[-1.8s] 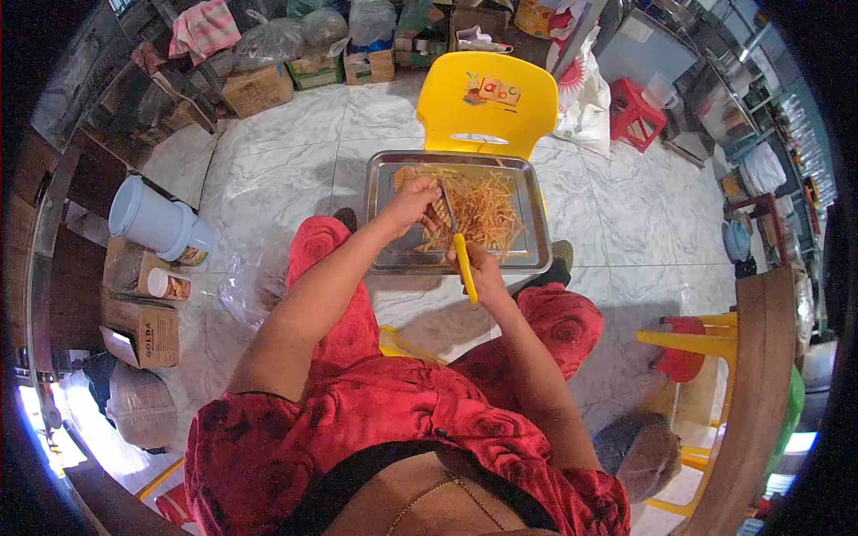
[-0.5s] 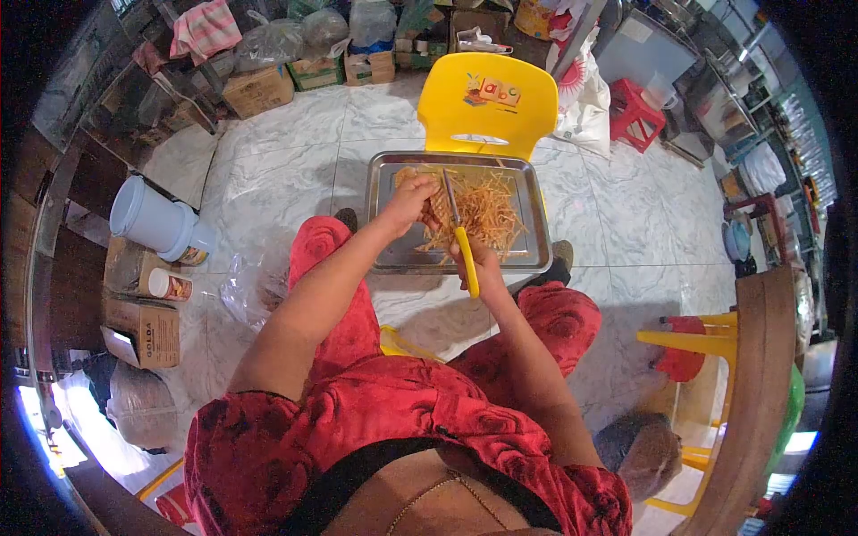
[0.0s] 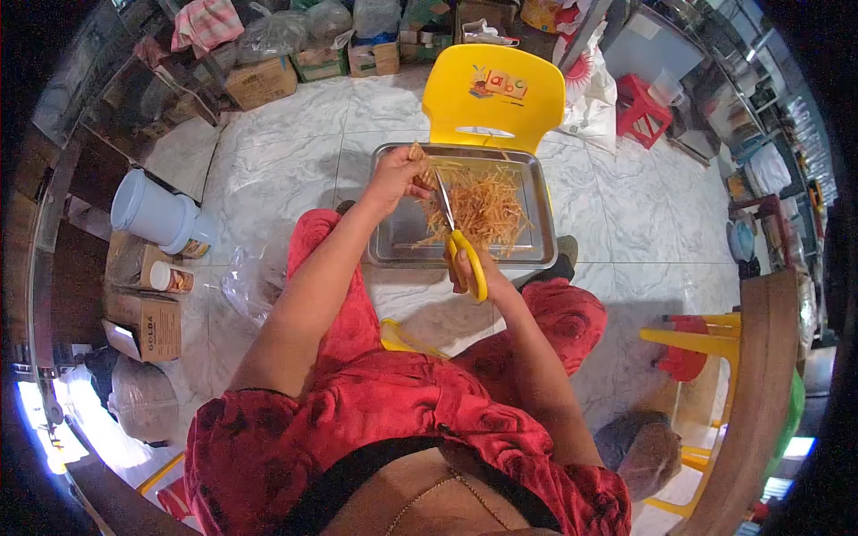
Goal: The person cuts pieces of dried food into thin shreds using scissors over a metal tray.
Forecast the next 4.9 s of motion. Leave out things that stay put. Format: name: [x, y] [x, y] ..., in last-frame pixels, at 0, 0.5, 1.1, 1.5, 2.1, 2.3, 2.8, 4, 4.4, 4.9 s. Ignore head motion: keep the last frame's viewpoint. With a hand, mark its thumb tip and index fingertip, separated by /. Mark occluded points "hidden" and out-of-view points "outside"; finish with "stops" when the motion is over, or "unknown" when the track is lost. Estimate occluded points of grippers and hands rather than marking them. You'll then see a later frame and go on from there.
piece of dried food: [424, 169] [424, 167] [424, 166] [423, 165] [426, 166] [431, 173] [432, 174] [431, 185] [441, 199] [443, 210]
left hand: [426, 161]/[428, 160] [426, 163]/[427, 161] [427, 164]/[428, 161] [428, 163]/[426, 161] [421, 160]/[428, 164] [430, 166]/[436, 170] [432, 168]/[441, 173] [429, 168]/[431, 176] [438, 178]/[441, 186] [444, 185]/[445, 194]

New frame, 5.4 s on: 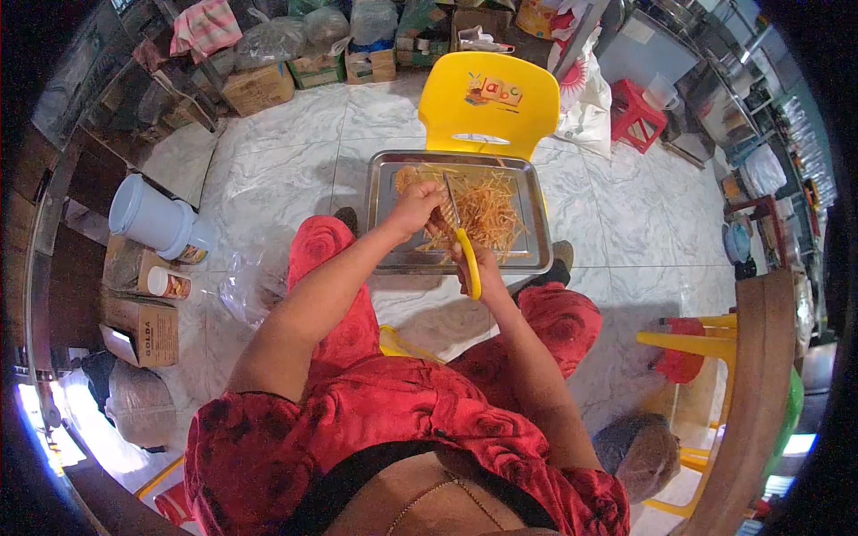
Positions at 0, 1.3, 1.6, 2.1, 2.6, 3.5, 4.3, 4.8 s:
piece of dried food: [441, 220] [416, 172] [417, 172] [418, 174] stops
left hand: [445, 192]/[445, 201] [421, 167]/[418, 171] [421, 168]/[419, 171] [422, 171]/[421, 173] [421, 171]/[420, 176] [422, 174]/[421, 181] stops
right hand: [451, 246]/[451, 251] [446, 260]/[443, 258] [446, 260]/[446, 259] [446, 258]/[446, 258] [446, 258]/[450, 265] [444, 260]/[448, 270] [446, 258]/[443, 256] [447, 256]/[446, 262]

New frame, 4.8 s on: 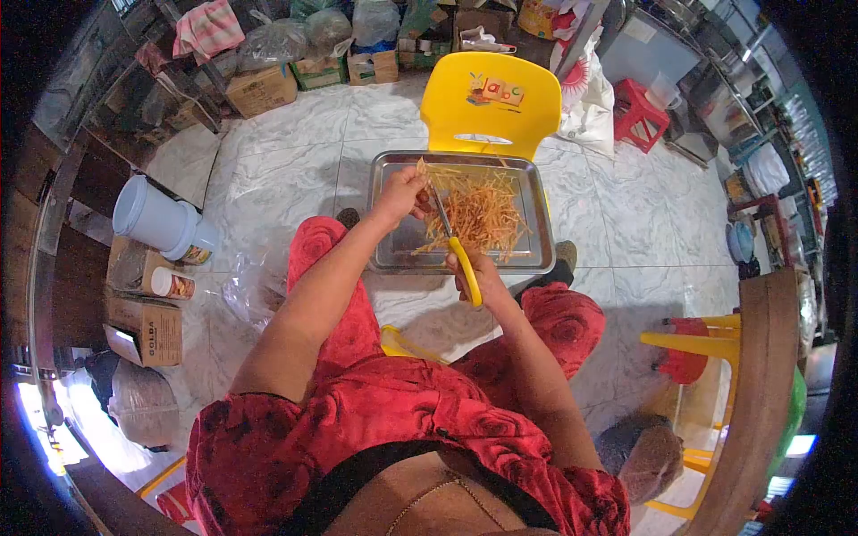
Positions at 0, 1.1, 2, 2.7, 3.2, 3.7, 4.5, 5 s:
piece of dried food: [424, 180] [430, 188] [426, 190] [435, 207] [433, 203] [437, 207] [438, 208] [425, 177]

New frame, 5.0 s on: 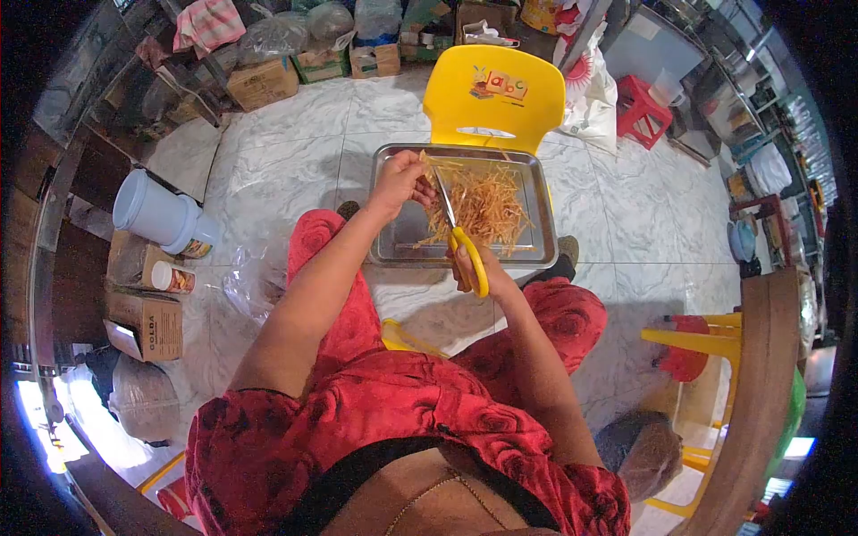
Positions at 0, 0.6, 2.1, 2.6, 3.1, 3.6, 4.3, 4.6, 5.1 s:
piece of dried food: [428, 170] [425, 169] [425, 170] [433, 183] [432, 184] [437, 194] [442, 202] [442, 204] [432, 186]
left hand: [425, 164]/[424, 165] [422, 164]/[423, 166] [425, 166]/[424, 170] [432, 173]/[434, 178] [430, 172]/[435, 176] [437, 177]/[439, 185] [441, 184]/[443, 193] [443, 184]/[445, 193] [429, 169]/[434, 174]

